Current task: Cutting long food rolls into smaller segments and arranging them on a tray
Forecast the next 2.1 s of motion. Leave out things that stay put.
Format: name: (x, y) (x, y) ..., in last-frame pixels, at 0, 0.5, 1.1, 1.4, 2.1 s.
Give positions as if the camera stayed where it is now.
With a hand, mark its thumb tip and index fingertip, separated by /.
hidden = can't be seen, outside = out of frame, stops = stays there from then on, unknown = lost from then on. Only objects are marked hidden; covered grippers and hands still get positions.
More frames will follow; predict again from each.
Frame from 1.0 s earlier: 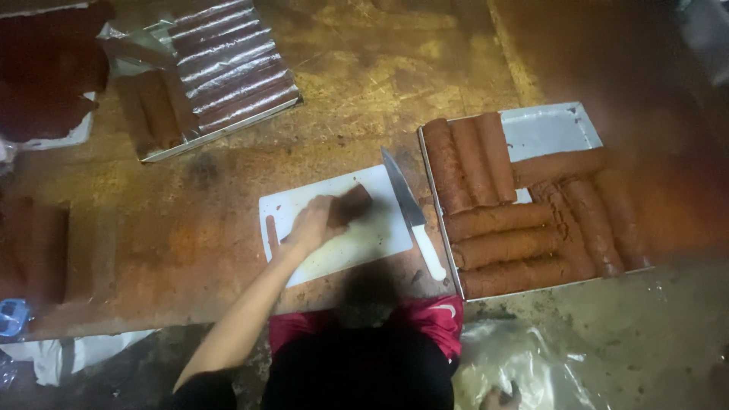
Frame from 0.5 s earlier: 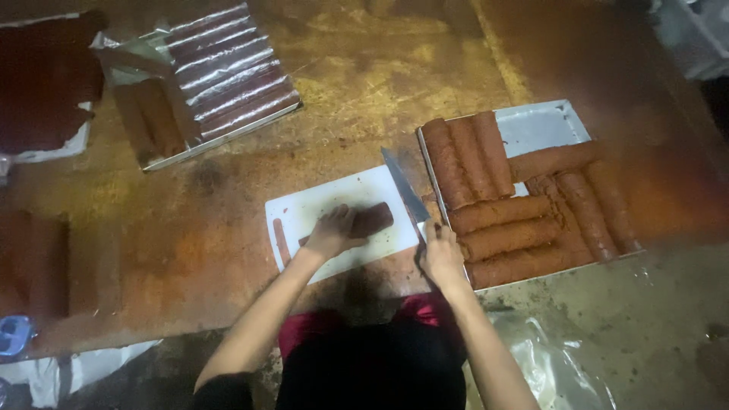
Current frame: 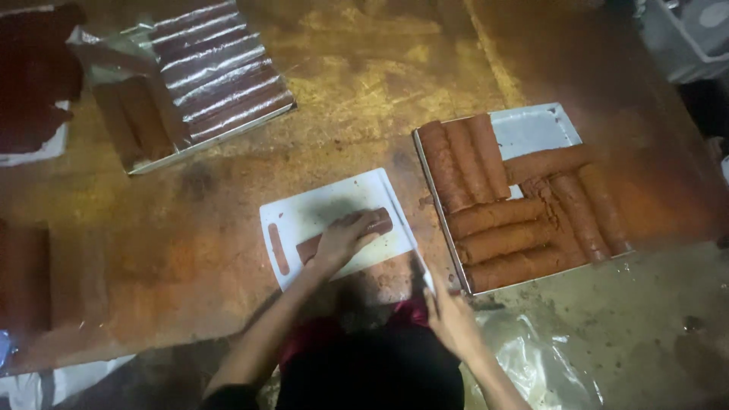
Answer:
white-handled kitchen knife: (413, 247) (398, 265) (393, 265) (403, 279) (360, 210)
left hand: (378, 236)/(379, 219) (376, 233)/(377, 221) (375, 230)/(375, 218) (368, 237)/(367, 224) (365, 234)/(363, 219)
right hand: (427, 293)/(430, 264) (414, 325)/(413, 288) (407, 316)/(406, 282) (419, 334)/(417, 297) (371, 259)/(371, 228)

